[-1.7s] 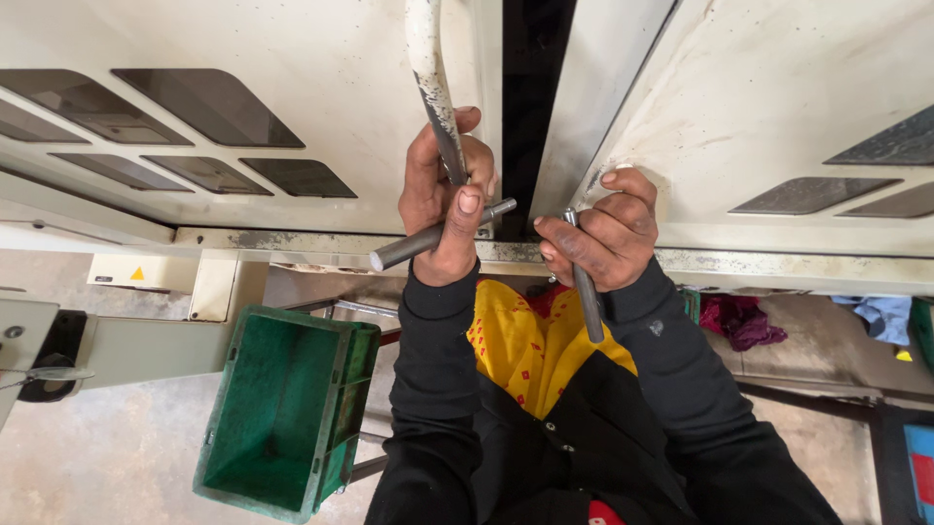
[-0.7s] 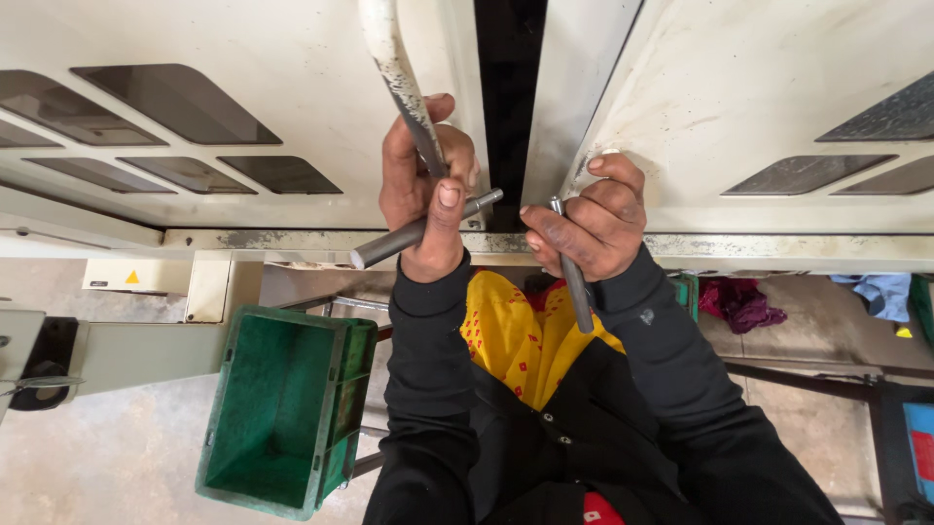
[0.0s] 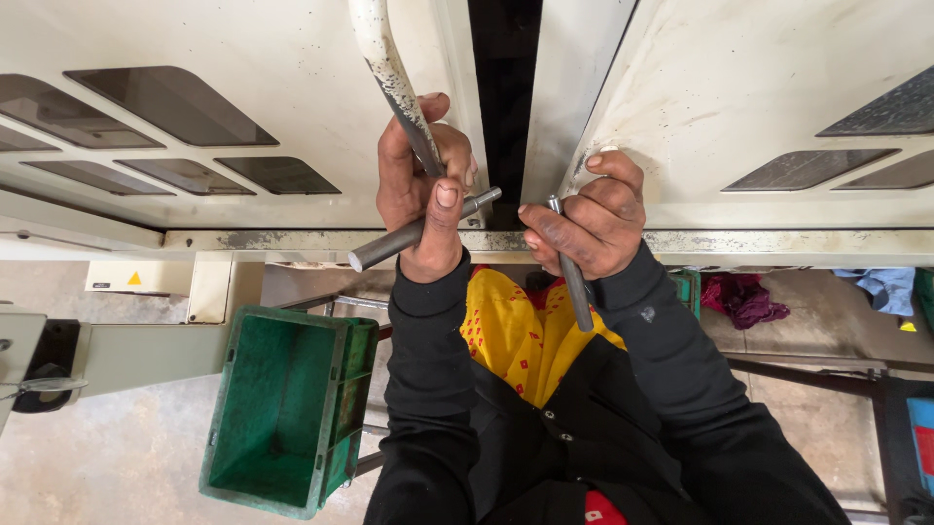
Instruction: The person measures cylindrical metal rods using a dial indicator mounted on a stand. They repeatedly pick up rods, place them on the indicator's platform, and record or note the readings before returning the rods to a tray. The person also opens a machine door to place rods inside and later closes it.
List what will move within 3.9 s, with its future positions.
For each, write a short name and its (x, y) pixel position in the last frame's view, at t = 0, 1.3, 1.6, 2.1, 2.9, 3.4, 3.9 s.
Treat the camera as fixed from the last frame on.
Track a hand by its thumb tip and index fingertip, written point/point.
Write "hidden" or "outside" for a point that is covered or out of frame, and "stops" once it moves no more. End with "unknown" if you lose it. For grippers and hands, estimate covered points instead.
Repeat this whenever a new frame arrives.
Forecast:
cream sliding machine door with painted handle: (245, 114) (249, 116) (249, 113) (244, 108) (154, 132) (39, 155) outside
cream sliding machine door with chrome handle: (756, 111) (751, 113) (754, 113) (759, 110) (838, 121) outside (930, 207)
dark steel rod: (425, 229) (427, 232) (427, 232) (424, 234) (305, 217) (108, 211) outside
dark steel rod: (571, 265) (569, 269) (569, 269) (568, 271) (655, 260) (897, 256) hidden
left hand: (451, 182)/(431, 105) (454, 185)/(425, 104) (454, 186)/(421, 107) (449, 187)/(416, 109) (316, 155)/(337, 131) (55, 153)/(59, 129) outside
right hand: (525, 225)/(523, 211) (523, 229)/(522, 218) (525, 229)/(523, 218) (524, 232)/(521, 222) (630, 198)/(639, 201) (928, 165)/(897, 171) (735, 241)/(707, 245)

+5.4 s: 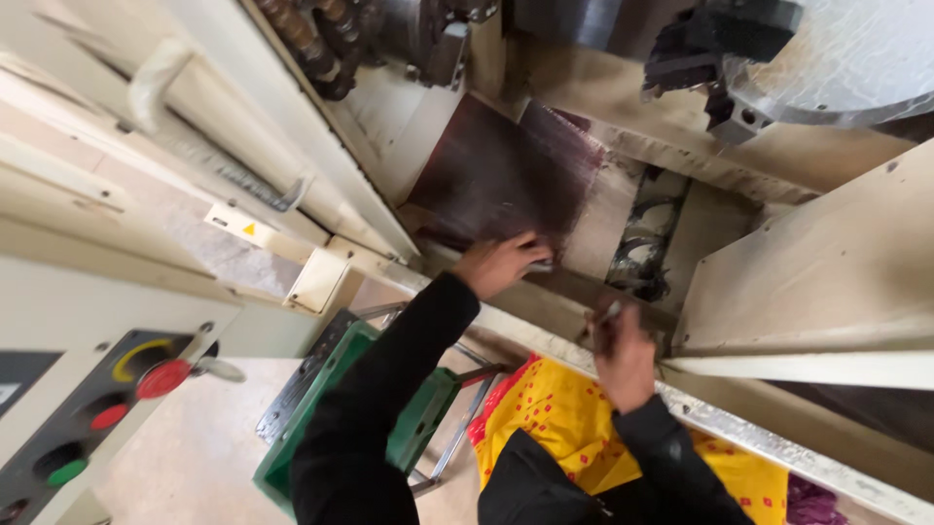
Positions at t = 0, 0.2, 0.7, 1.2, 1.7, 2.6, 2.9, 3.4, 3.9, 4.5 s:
dark steel rod: (534, 265) (501, 264) (505, 246) (486, 237) (487, 232) (480, 233) (490, 236) outside outside outside
dark steel rod: (607, 321) (581, 206) (512, 8) hidden hidden hidden hidden hidden hidden hidden
shiny machined steel rod: hidden hidden hidden hidden hidden hidden (525, 240) (815, 514) (844, 490) (853, 506)
left hand: (525, 268)/(545, 249) (502, 277)/(513, 251) (506, 264)/(509, 233) (493, 252)/(491, 223) (493, 249)/(492, 218) (482, 247)/(486, 217) (483, 241)/(493, 220) outside/(854, 500) outside outside
right hand: (593, 318)/(611, 300) (591, 211)/(628, 185) (516, 14)/(562, 4) (478, 86)/(494, 61) (482, 48)/(498, 34) (538, 13)/(535, 3) (524, 237)/(528, 223) (784, 483)/(804, 470) (843, 490)/(854, 492) (854, 505)/(858, 510)

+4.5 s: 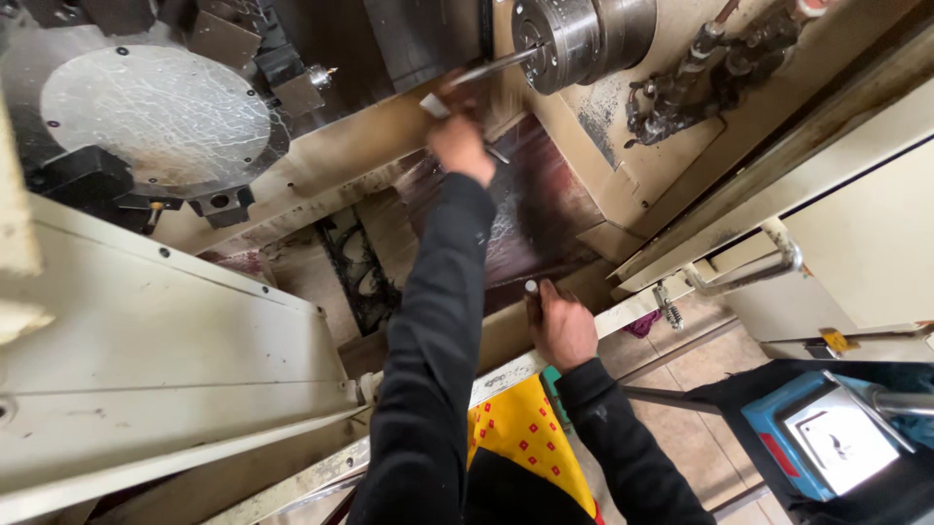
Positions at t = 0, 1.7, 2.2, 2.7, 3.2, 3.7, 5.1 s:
cream sliding machine door with chrome handle: (825, 211) (825, 211) (825, 211) (825, 211) (825, 211) (825, 211) (630, 231)
dark steel rod: (464, 128) hidden hidden hidden (482, 57) stops
left hand: (452, 89)/(459, 102) (448, 366)/(442, 341) (444, 362)/(439, 338) (449, 361)/(445, 336) (448, 357)/(443, 333) (447, 350)/(440, 327) (456, 336)/(448, 317)
right hand: (529, 295)/(541, 291) (526, 109)/(497, 102) unknown

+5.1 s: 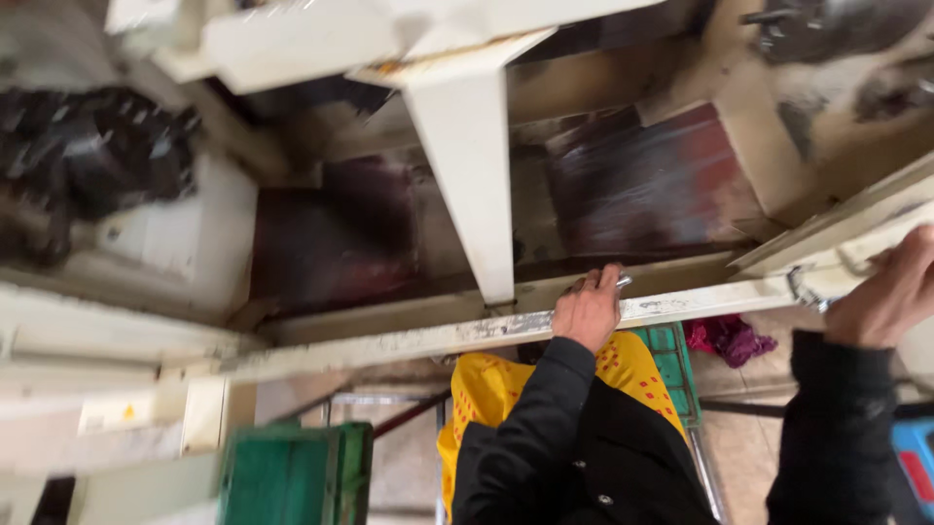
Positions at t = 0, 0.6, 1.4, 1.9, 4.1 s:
cream sliding machine door with painted handle: (95, 332) (95, 332) (95, 332) (111, 371) hidden
cream sliding machine door with chrome handle: (861, 233) (588, 252) (503, 275) (522, 266) (579, 162)
shiny machined steel rod: hidden hidden outside (67, 425) (572, 400)
shiny machined steel rod: hidden hidden outside (64, 435) (562, 399)
left hand: (614, 291)/(613, 271) (337, 405)/(335, 392) outside (20, 395)/(3, 399) (557, 346)/(566, 357)
right hand: (918, 247)/(886, 264) (597, 253)/(597, 244) (499, 283)/(515, 277) (500, 298)/(512, 303) (749, 384)/(753, 375)

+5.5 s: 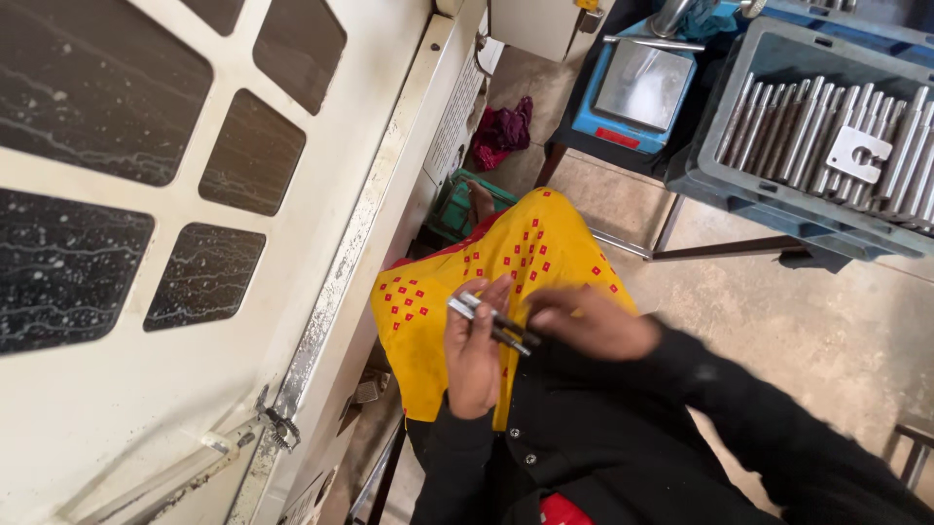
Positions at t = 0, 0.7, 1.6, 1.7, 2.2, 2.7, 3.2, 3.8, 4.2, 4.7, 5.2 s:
shiny machined steel rod: (499, 318) (651, 135) (680, 79) (685, 79) (690, 72) (696, 56) (702, 50) (702, 47) (701, 45) (700, 42) (694, 68)
shiny machined steel rod: (489, 327) (482, 314) (455, 301) (456, 300) (454, 301) stops
left hand: (480, 308)/(480, 283) (465, 315)/(460, 279) (447, 302)/(444, 277) (447, 302)/(444, 277) (446, 303)/(442, 279) (443, 306)/(438, 281) (442, 308)/(437, 283) (443, 309)/(437, 285) (442, 309)/(438, 285) (441, 308)/(436, 285) (435, 310)/(435, 284)
right hand: (566, 309)/(552, 295) (649, 165)/(647, 161) (655, 106)/(665, 100) (657, 105)/(668, 101) (661, 104)/(672, 102) (665, 92)/(677, 89) (668, 87)/(681, 85) (669, 83)/(683, 80) (667, 83)/(683, 75) (661, 83)/(681, 76) (661, 95)/(667, 97)

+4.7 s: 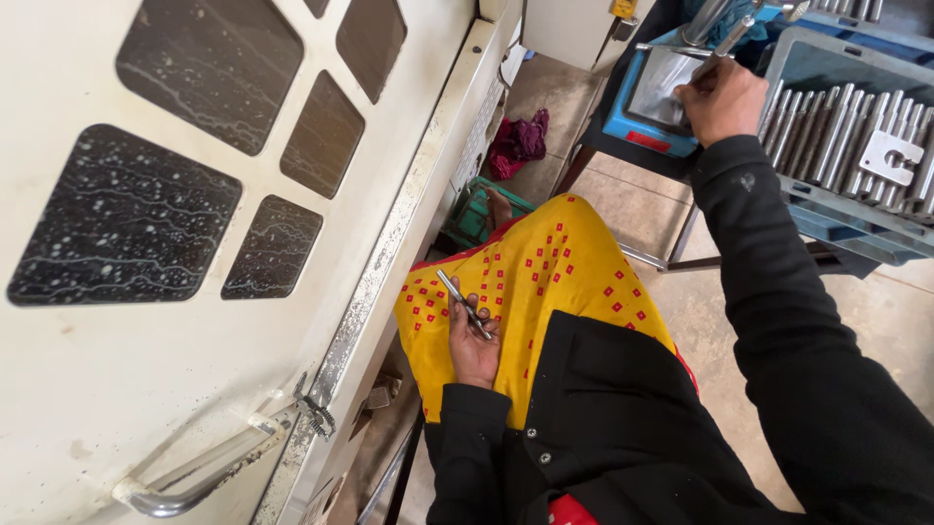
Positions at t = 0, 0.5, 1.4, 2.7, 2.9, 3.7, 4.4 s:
shiny machined steel rod: (721, 51) (716, 75) (457, 315) stops
shiny machined steel rod: (464, 305) (465, 302) (643, 150) (730, 71) (732, 65) (726, 57) (717, 107)
right hand: (681, 90)/(702, 84) (682, 101)/(688, 103) (620, 172)/(621, 174) (696, 105)/(707, 102) (697, 101)/(709, 97) (693, 92)/(707, 84) (730, 97)/(705, 106)

